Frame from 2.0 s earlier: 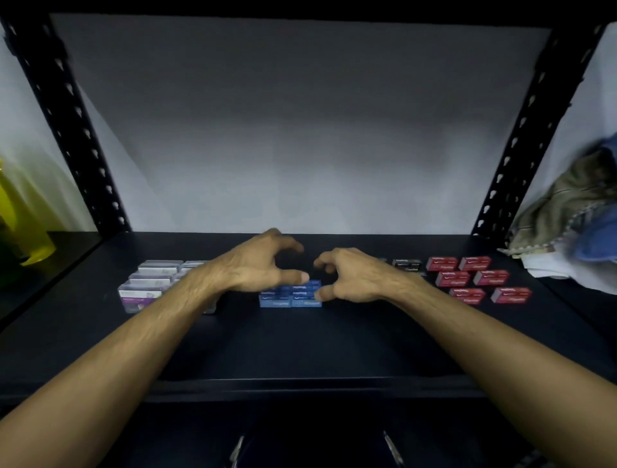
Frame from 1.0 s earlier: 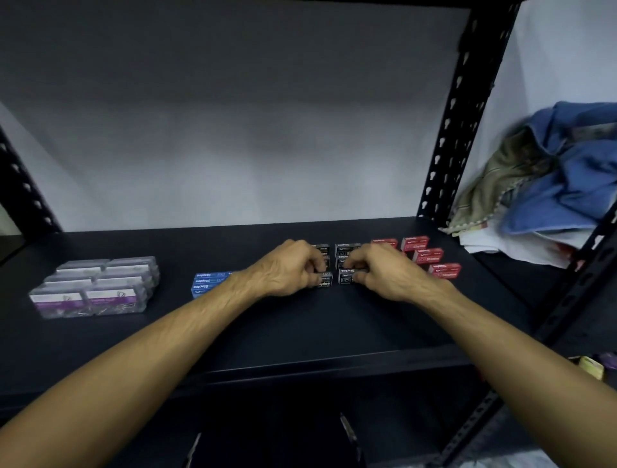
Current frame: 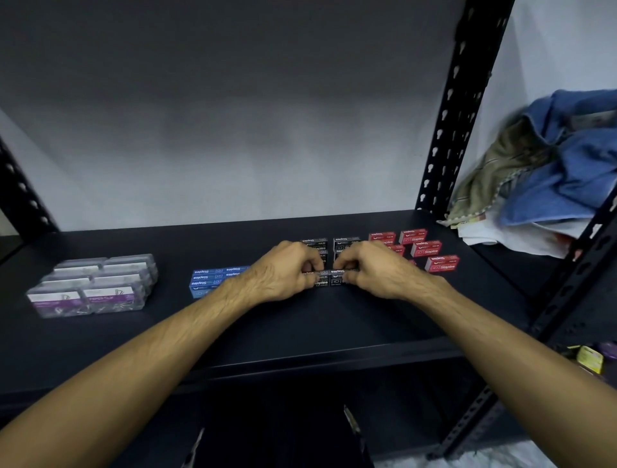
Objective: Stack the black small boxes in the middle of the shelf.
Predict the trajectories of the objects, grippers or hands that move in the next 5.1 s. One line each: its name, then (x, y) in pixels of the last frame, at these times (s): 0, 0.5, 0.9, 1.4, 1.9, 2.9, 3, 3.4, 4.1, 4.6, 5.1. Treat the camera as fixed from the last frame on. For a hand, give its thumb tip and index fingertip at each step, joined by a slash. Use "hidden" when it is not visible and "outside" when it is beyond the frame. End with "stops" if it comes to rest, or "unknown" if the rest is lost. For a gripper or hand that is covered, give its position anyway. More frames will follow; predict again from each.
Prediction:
small black staples box: (323, 258) (316, 258) (316, 258) (318, 265) (318, 270) (316, 272) stops
small black staples box: (337, 257) (345, 256) (342, 255) (339, 261) (337, 266) stops
small black staples box: (315, 245) (315, 245) (315, 245) (315, 245) (315, 245) (315, 245) (315, 245) (315, 245) (318, 246) (314, 256) (318, 260)
small black staples box: (345, 244) (345, 244) (345, 244) (345, 244) (345, 244) (345, 244) (345, 244) (345, 244) (340, 245) (335, 253) (331, 259)
left hand: (317, 275)/(321, 269) (317, 248)/(318, 245) (316, 249)/(319, 250) (317, 254)/(315, 260) (317, 261)/(317, 268) (320, 281)/(322, 272) (319, 280)/(322, 271) (326, 282)/(322, 266) (321, 241)/(323, 238) (318, 251)/(320, 250) (316, 258)/(321, 261)
right hand: (341, 273)/(333, 269) (352, 245)/(344, 239) (349, 247)/(335, 245) (344, 253)/(331, 254) (342, 258)/(329, 264) (341, 283)/(331, 277) (341, 284)/(332, 278) (334, 283)/(331, 271) (346, 238)/(337, 232) (339, 244)/(330, 244) (337, 254)/(327, 256)

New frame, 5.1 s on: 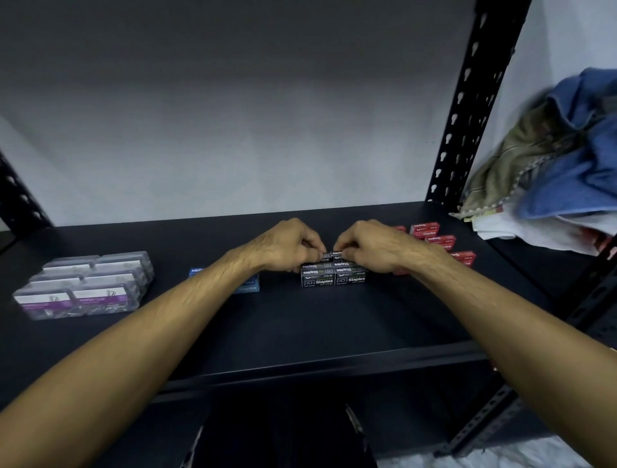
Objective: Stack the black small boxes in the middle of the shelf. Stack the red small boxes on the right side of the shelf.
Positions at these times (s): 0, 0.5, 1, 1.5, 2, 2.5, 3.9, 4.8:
small red staples box: (463, 258) (463, 258) (463, 258) (463, 258) (463, 258) (460, 263) (441, 268) (441, 268)
small red staples box: (409, 245) (409, 245) (409, 245) (409, 245) (409, 245) (409, 245) (403, 249) (413, 258)
small red staples box: (441, 242) (441, 242) (441, 242) (441, 242) (441, 242) (441, 242) (444, 245) (441, 256)
left hand: (321, 255)/(326, 258) (321, 256)/(325, 258) (323, 282)/(326, 261) (330, 281)/(327, 246) (386, 234)/(381, 222) (415, 261)/(414, 255) (408, 236)/(405, 237) (408, 252)/(413, 252)
right hand: (343, 251)/(332, 252) (340, 270)/(332, 258) (345, 285)/(334, 266) (343, 286)/(331, 252) (423, 245)/(406, 219) (463, 262)/(447, 259) (446, 227)/(433, 230) (437, 243)/(428, 255)

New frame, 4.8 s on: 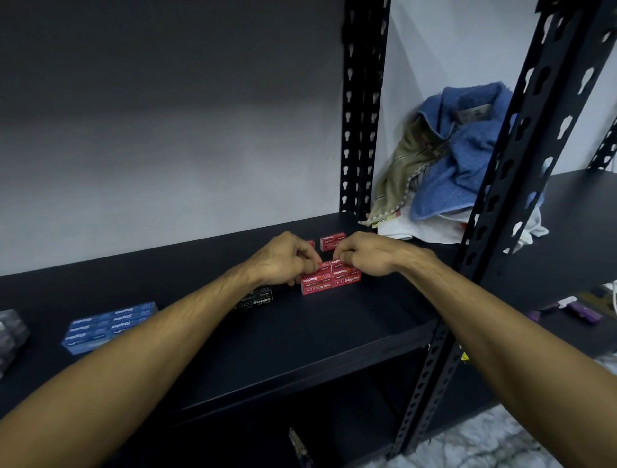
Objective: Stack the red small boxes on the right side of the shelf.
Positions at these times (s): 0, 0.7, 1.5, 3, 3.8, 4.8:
small red staples box: (310, 244) (310, 244) (310, 244) (311, 265) (316, 270) (316, 268)
small red staples box: (333, 241) (333, 241) (333, 241) (329, 258) (334, 264) (336, 263)
left hand: (314, 266)/(320, 265) (325, 287)/(324, 267) (324, 286)/(323, 269) (310, 253)/(314, 255) (313, 257)/(321, 266) (326, 283)/(321, 265)
right hand: (340, 253)/(333, 266) (347, 287)/(332, 273) (342, 284)/(331, 272) (327, 246)/(317, 254) (338, 255)/(323, 266) (341, 283)/(328, 270)

